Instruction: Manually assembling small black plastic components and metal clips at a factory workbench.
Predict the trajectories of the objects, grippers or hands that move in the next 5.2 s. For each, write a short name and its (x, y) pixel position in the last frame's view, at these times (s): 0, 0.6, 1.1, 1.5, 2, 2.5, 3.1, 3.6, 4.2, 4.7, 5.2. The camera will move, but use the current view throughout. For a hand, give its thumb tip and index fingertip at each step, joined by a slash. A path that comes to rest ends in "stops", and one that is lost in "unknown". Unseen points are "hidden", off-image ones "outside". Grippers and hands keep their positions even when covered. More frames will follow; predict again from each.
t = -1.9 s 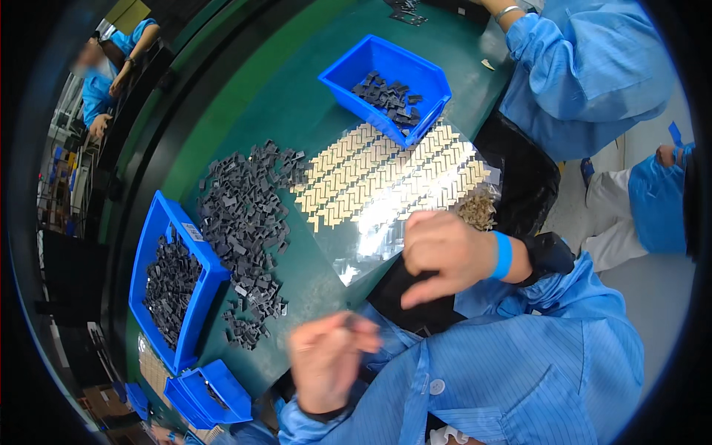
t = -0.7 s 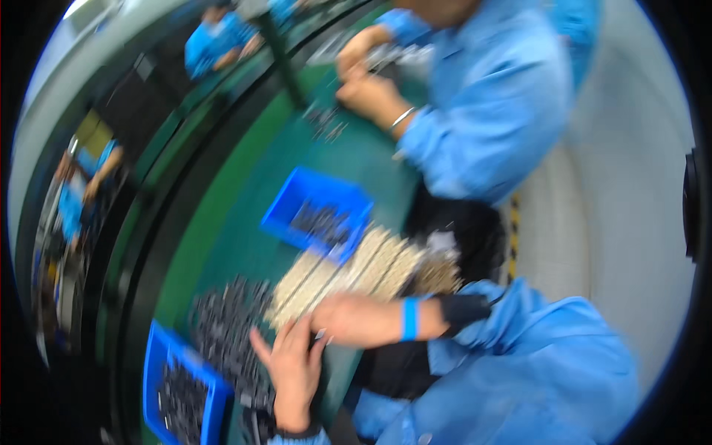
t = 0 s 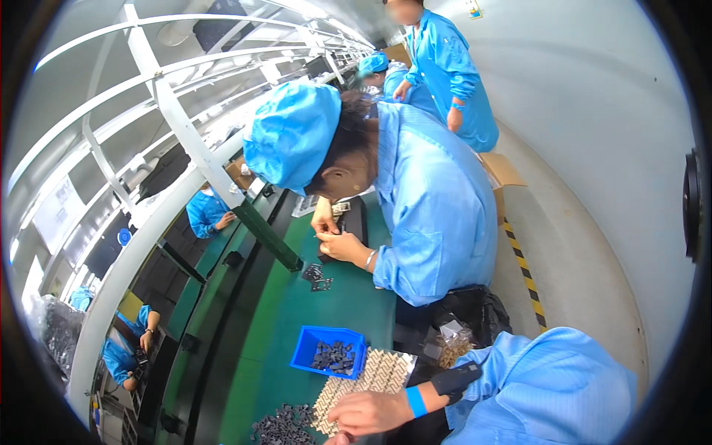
small adhesive strip with tan backing: hidden hidden (365, 442) (363, 437) outside (348, 444) (346, 444) (343, 444) (344, 444) (368, 441) (360, 437)
left hand: (341, 439)/(350, 439) outside/(364, 444) outside/(372, 442) (373, 444)/(370, 437) outside outside outside outside/(343, 444) outside/(343, 444) outside outside/(363, 444)
right hand: (345, 430)/(343, 425) (363, 443)/(352, 438) (364, 439)/(361, 435) (367, 437)/(365, 432) (403, 374)/(400, 370) (362, 444)/(354, 438) (352, 444)/(349, 440) outside/(349, 443) (398, 398)/(403, 395) (366, 434)/(370, 434) (362, 436)/(364, 435)

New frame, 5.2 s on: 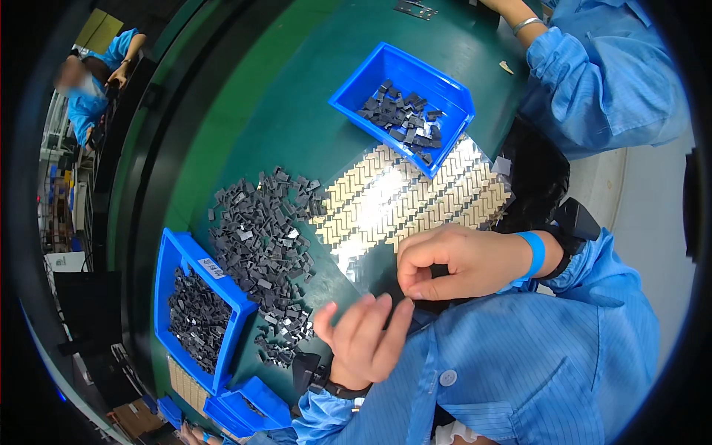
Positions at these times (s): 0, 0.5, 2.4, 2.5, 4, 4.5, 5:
small black plastic cover: hidden hidden (365, 299) (366, 299) (365, 299) (362, 312) (375, 315)
small adhesive strip with tan backing: (407, 298) (399, 240) hidden hidden hidden hidden hidden
left hand: (398, 314)/(400, 308) (308, 227)/(303, 218) (365, 316)/(354, 294) (367, 316)/(354, 294) (360, 317)/(355, 300) (363, 329)/(346, 306) (379, 324)/(356, 286)
right hand: (414, 300)/(413, 294) (415, 244)/(414, 240) (382, 305)/(379, 295) (382, 304)/(378, 295) (375, 309)/(386, 303) (374, 312)/(379, 291) (390, 320)/(385, 317)

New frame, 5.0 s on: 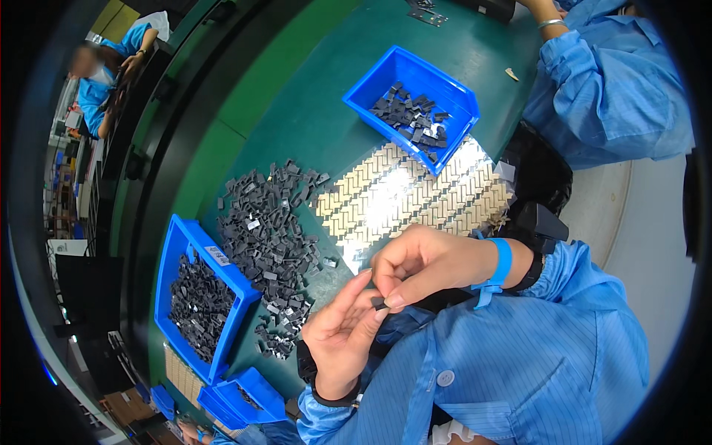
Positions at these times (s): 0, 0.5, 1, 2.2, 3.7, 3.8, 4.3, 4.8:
small black plastic cover: (378, 303) (377, 300) (379, 317) hidden hidden hidden hidden hidden
small adhesive strip with tan backing: hidden hidden hidden hidden (381, 294) (376, 293) (399, 295) (395, 289)
left hand: (382, 313)/(361, 274) (385, 311)/(370, 280) (355, 331)/(361, 311) (351, 265)/(332, 219) (386, 306)/(392, 296) (383, 306)/(384, 294) (394, 308)/(394, 298) (393, 301)/(405, 293)
right hand: (393, 308)/(388, 305) (381, 307)/(398, 305) (393, 322)/(404, 290) (358, 266)/(355, 251) (393, 298)/(392, 290) (392, 298)/(392, 291) (412, 281)/(413, 273) (433, 287)/(425, 271)

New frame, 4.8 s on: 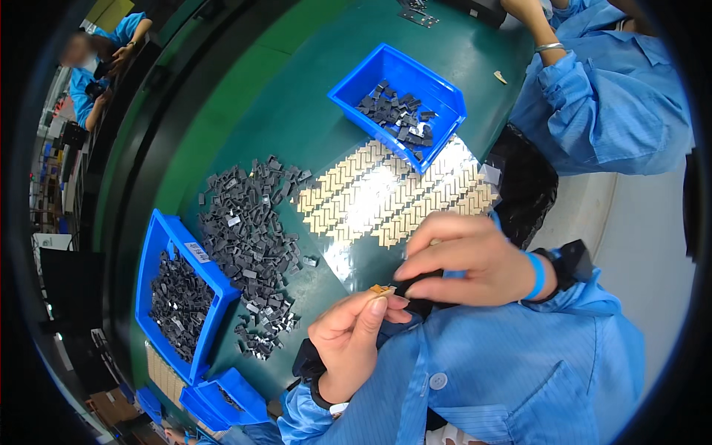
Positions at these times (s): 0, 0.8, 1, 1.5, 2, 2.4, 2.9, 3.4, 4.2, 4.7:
small black plastic cover: (310, 261) (310, 261) (310, 261) (310, 261) (310, 261) (310, 261) (334, 290) (356, 286) (354, 280) (355, 280)
small adhesive strip with tan backing: (382, 290) (363, 290) (368, 286) (366, 299) (391, 309) (373, 245) (339, 260) (347, 268) stops
left hand: (380, 303)/(392, 294) (356, 299)/(357, 287) (361, 299)/(368, 288) (368, 311)/(360, 301) (382, 323)/(389, 323) (335, 280)/(313, 263) (318, 293)/(340, 274) (336, 290)/(353, 271) (352, 298)/(344, 273) (355, 300)/(345, 274)
right hand: (421, 290)/(413, 274) (378, 302)/(372, 295) (380, 298)/(373, 292) (476, 246)/(481, 243) (399, 307)/(399, 305) (386, 252)/(389, 247) (373, 297)/(359, 260) (368, 300)/(359, 268) (372, 285)/(371, 277) (369, 287)/(372, 281)

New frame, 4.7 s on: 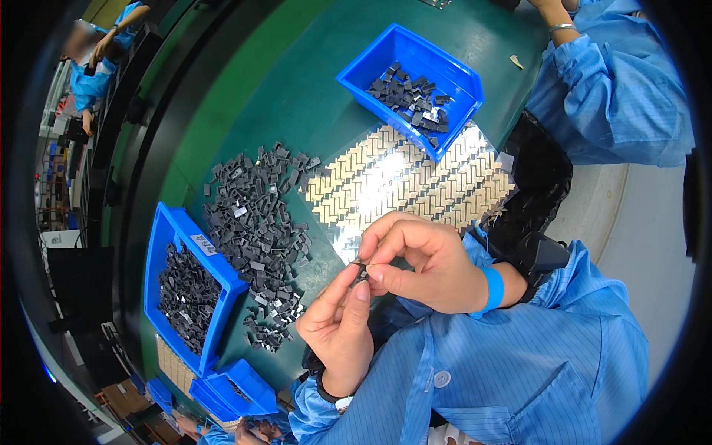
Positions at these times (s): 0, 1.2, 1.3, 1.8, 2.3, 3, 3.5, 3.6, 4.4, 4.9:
small black plastic cover: (360, 274) (365, 275) (366, 281) (370, 288) (377, 292) (442, 295) (348, 294) (216, 324) hidden hidden
left hand: (362, 294)/(350, 267) (357, 298)/(354, 277) (359, 301)/(353, 279) (374, 304)/(359, 270) (384, 303)/(373, 280) (418, 309)/(431, 292) (331, 324)/(333, 299) (224, 340)/(210, 319) (415, 259)/(414, 211) (416, 260)/(412, 226)
right hand: (376, 280)/(379, 274) (376, 286)/(380, 274) (377, 286)/(381, 272) (388, 300)/(386, 291) (387, 301)/(395, 295) (439, 320)/(433, 283) (465, 280)/(454, 245) (475, 257)/(470, 231) (438, 253)/(431, 234) (434, 225)/(439, 217)

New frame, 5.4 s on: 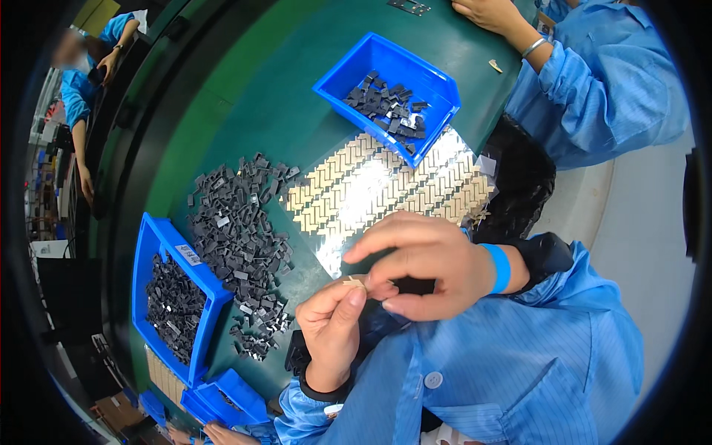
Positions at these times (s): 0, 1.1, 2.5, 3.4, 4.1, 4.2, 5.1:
small adhesive strip with tan backing: (355, 283) (369, 288) (365, 292) (373, 298) (378, 271) (374, 242) (321, 284)
left hand: (356, 298)/(364, 282) (376, 305)/(371, 291) (359, 299)/(353, 284) (367, 308)/(365, 303) (375, 304)/(373, 288) (327, 278)/(312, 257) (310, 291)/(319, 279)
right hand: (383, 302)/(376, 281) (385, 300)/(390, 291) (378, 295)/(369, 296) (476, 209)/(473, 201) (384, 267)/(391, 263) (379, 237)/(386, 236) (342, 306)/(331, 282)

